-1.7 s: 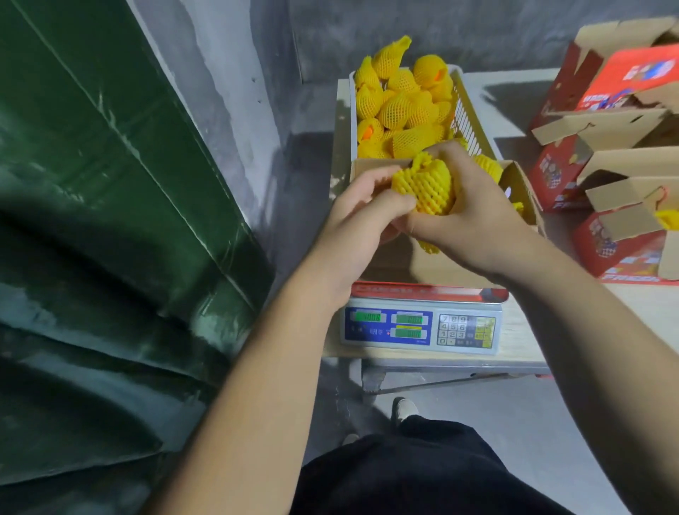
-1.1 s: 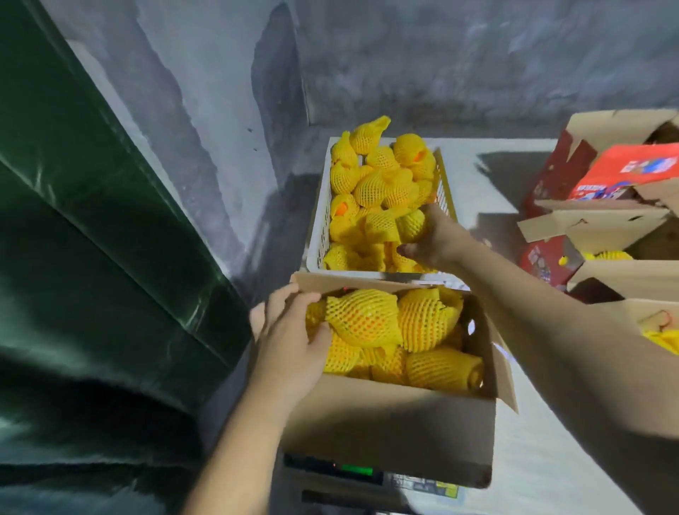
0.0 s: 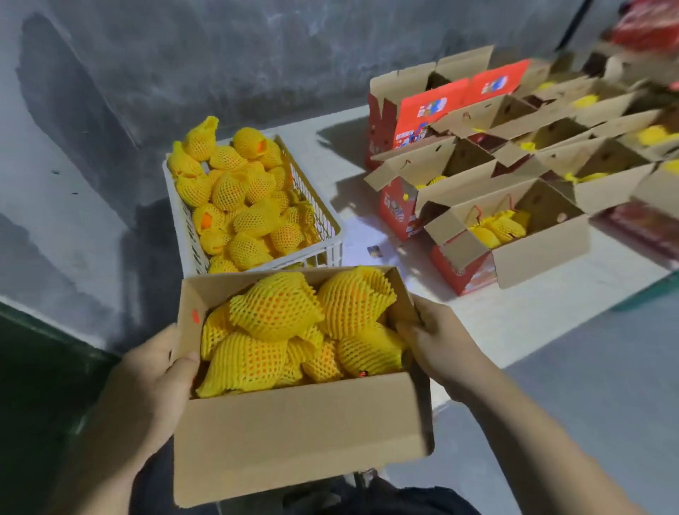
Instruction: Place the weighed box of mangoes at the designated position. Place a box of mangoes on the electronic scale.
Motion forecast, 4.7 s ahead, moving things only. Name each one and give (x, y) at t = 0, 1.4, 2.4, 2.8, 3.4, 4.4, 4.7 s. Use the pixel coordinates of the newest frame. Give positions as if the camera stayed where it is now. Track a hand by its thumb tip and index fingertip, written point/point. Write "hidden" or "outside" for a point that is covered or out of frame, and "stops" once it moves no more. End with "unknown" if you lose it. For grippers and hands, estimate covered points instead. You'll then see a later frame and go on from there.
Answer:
open cardboard fruit box: (302, 366) (646, 285) (643, 247) (636, 233) (636, 233) hidden hidden
open cardboard fruit box with red cord handles: (507, 236) (507, 236) (507, 236) (507, 236) (505, 243) (483, 296) (312, 339)
left hand: (193, 346)/(214, 340) (651, 187)/(651, 178) (661, 198)/(653, 195) (582, 214)/(568, 203) (459, 256)/(440, 236) (396, 364)/(406, 304) (186, 406)/(211, 367)
right hand: (403, 321)/(390, 328) outside outside (606, 209)/(587, 193) (566, 230)/(548, 214) (570, 266)/(549, 220) (409, 321)/(376, 303)

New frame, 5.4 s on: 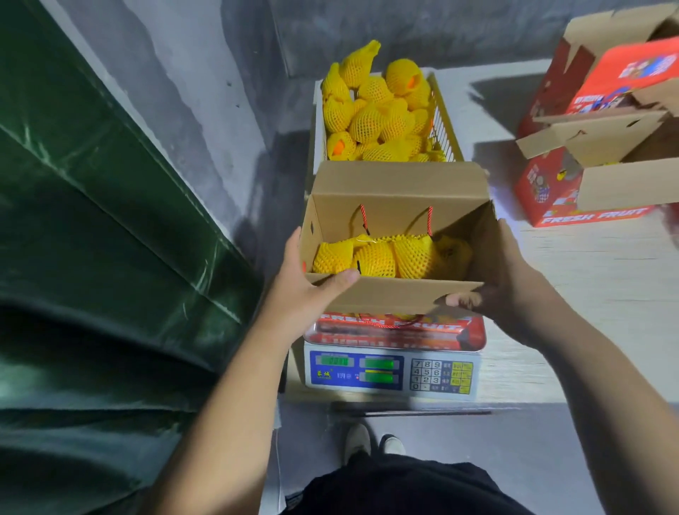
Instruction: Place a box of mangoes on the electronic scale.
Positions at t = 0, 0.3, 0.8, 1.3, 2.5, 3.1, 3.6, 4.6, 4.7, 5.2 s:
mango in yellow foam net: hidden hidden hidden hidden hidden hidden hidden (382, 148) (387, 129) (337, 165)
mango in yellow foam net: hidden hidden hidden hidden hidden hidden hidden (395, 127) (407, 105) (409, 151)
left hand: (359, 269)/(316, 221) (363, 281)/(302, 229) (321, 310)/(325, 288) (271, 365)/(294, 349) (301, 325)/(319, 321) (386, 151)/(392, 147) (380, 197)/(362, 167) (385, 169)/(382, 129) (398, 150)/(387, 112) (347, 139)/(327, 145)
right hand: (437, 302)/(469, 224) (441, 294)/(490, 226) (421, 335)/(395, 310) (370, 396)/(347, 362) (367, 336)/(359, 346) (414, 139)/(408, 135) (381, 195)/(376, 152) (397, 146)/(393, 120) (401, 128)/(402, 99) (392, 145)/(402, 124)

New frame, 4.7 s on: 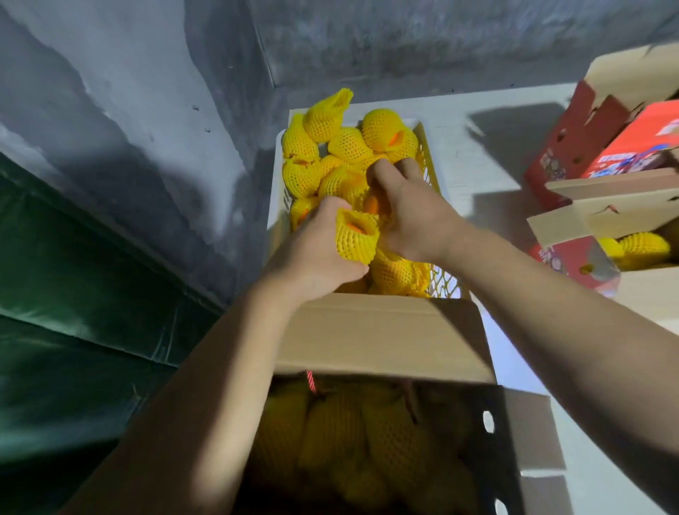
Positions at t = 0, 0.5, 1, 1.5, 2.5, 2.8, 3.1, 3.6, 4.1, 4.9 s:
mango in yellow foam net: (352, 237) (230, 424) hidden hidden hidden hidden hidden hidden hidden hidden
mango in yellow foam net: (380, 202) (380, 322) (353, 432) (266, 450) (257, 496) (281, 468) (303, 441) (330, 414) (334, 417) (343, 413)
left hand: (367, 268)/(352, 212) (226, 430)/(224, 356) outside outside outside outside outside outside outside outside
right hand: (373, 233)/(374, 192) (324, 404)/(349, 340) outside outside outside outside outside outside outside/(265, 495) outside

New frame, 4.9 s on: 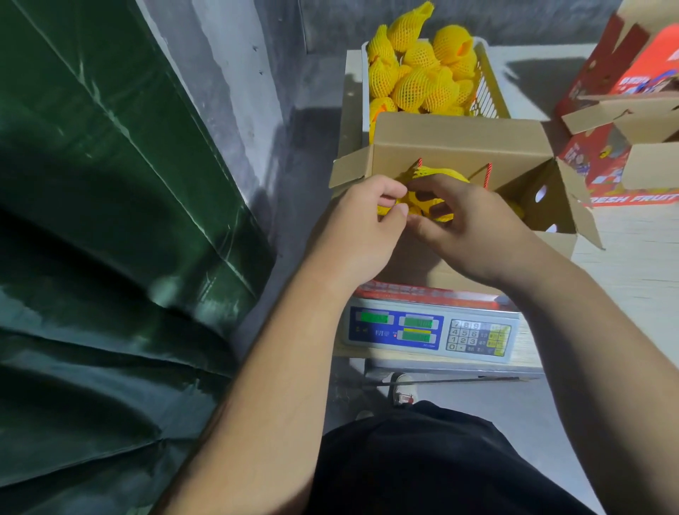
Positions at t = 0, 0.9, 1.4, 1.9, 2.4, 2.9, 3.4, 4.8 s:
mango in pointed yellow foam net: (407, 28) (407, 28) (407, 28) (413, 52) (414, 71) stops
mango in yellow foam net: (453, 44) (453, 44) (448, 42) (441, 59) (433, 108) (438, 116) (438, 116) hidden
mango in yellow foam net: hidden (374, 61) (374, 61) (374, 61) (374, 61) hidden hidden (399, 125)
mango in yellow foam net: hidden hidden hidden hidden (478, 46) (460, 69) (461, 63) (483, 57)
left hand: (401, 200)/(407, 187) (442, 131)/(442, 136) (421, 70)/(417, 60) (430, 54)/(414, 41) (447, 100)/(446, 70) (422, 67)/(400, 45) (415, 80)/(400, 50) (443, 39)/(417, 88)
right hand: (409, 217)/(406, 188) (468, 137)/(462, 132) (445, 54)/(458, 21) (442, 59)/(442, 57) (445, 109)/(449, 91) (454, 85)/(461, 56) (455, 78)/(455, 57) (455, 73)/(464, 56)

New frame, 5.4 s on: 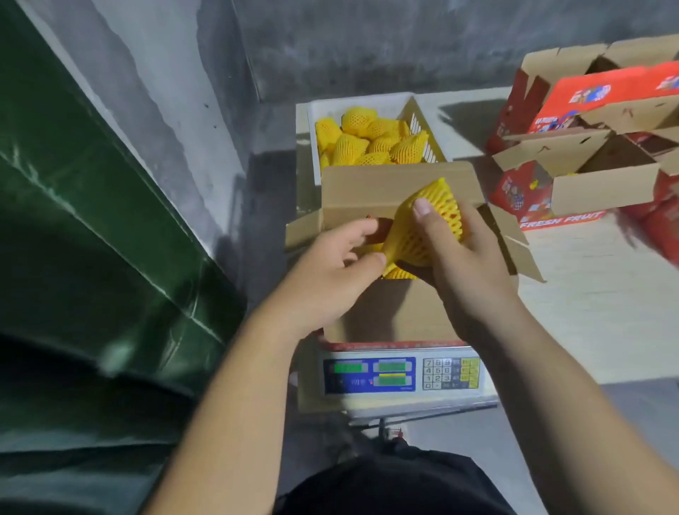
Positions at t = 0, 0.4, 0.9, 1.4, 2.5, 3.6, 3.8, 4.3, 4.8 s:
mango in yellow foam net: (424, 225) (375, 243) (327, 259) (334, 281) (401, 218) hidden hidden (438, 265) (438, 265)
left hand: (384, 257)/(383, 217) (372, 287)/(353, 226) (330, 312)/(309, 267) (326, 311)/(320, 266) (378, 235)/(378, 223) (345, 272)/(352, 249) (348, 265)/(353, 242) (388, 210)/(395, 195) (396, 189)/(387, 188)
right hand: (418, 201)/(411, 211) (391, 225)/(362, 233) (316, 259)/(334, 269) (337, 260)/(351, 276) (376, 255)/(395, 230) (379, 279)/(373, 244) (378, 274)/(372, 241) (406, 216)/(396, 193) (415, 180)/(408, 169)

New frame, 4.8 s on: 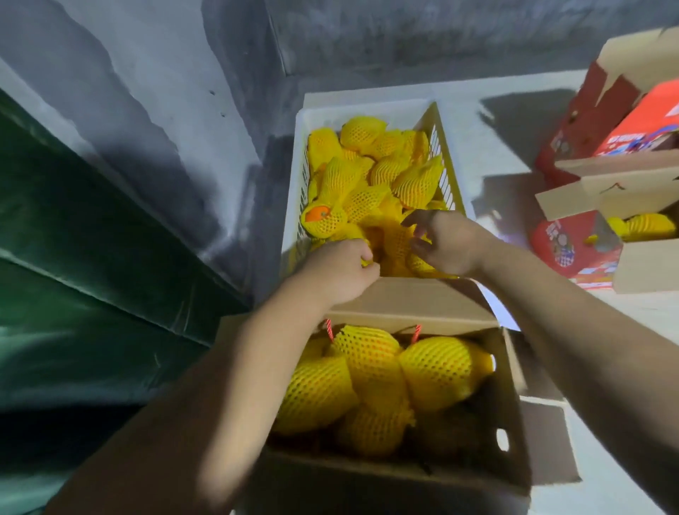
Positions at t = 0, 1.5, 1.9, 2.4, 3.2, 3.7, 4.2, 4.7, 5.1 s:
mango in yellow foam net: hidden (354, 149) (286, 336) (267, 363) stops
orange mango with sticker in yellow foam net: hidden (409, 168) (391, 336) outside outside outside outside outside (431, 335)
left hand: (379, 265)/(372, 254) (364, 160)/(345, 130) (296, 369)/(264, 302) (255, 510)/(265, 493) outside outside outside outside/(266, 505) (355, 351)/(369, 326)
right hand: (411, 245)/(406, 224) (404, 197)/(394, 146) (359, 370)/(371, 296) outside/(311, 465) outside outside outside/(288, 502) outside/(331, 459) (407, 329)/(424, 290)

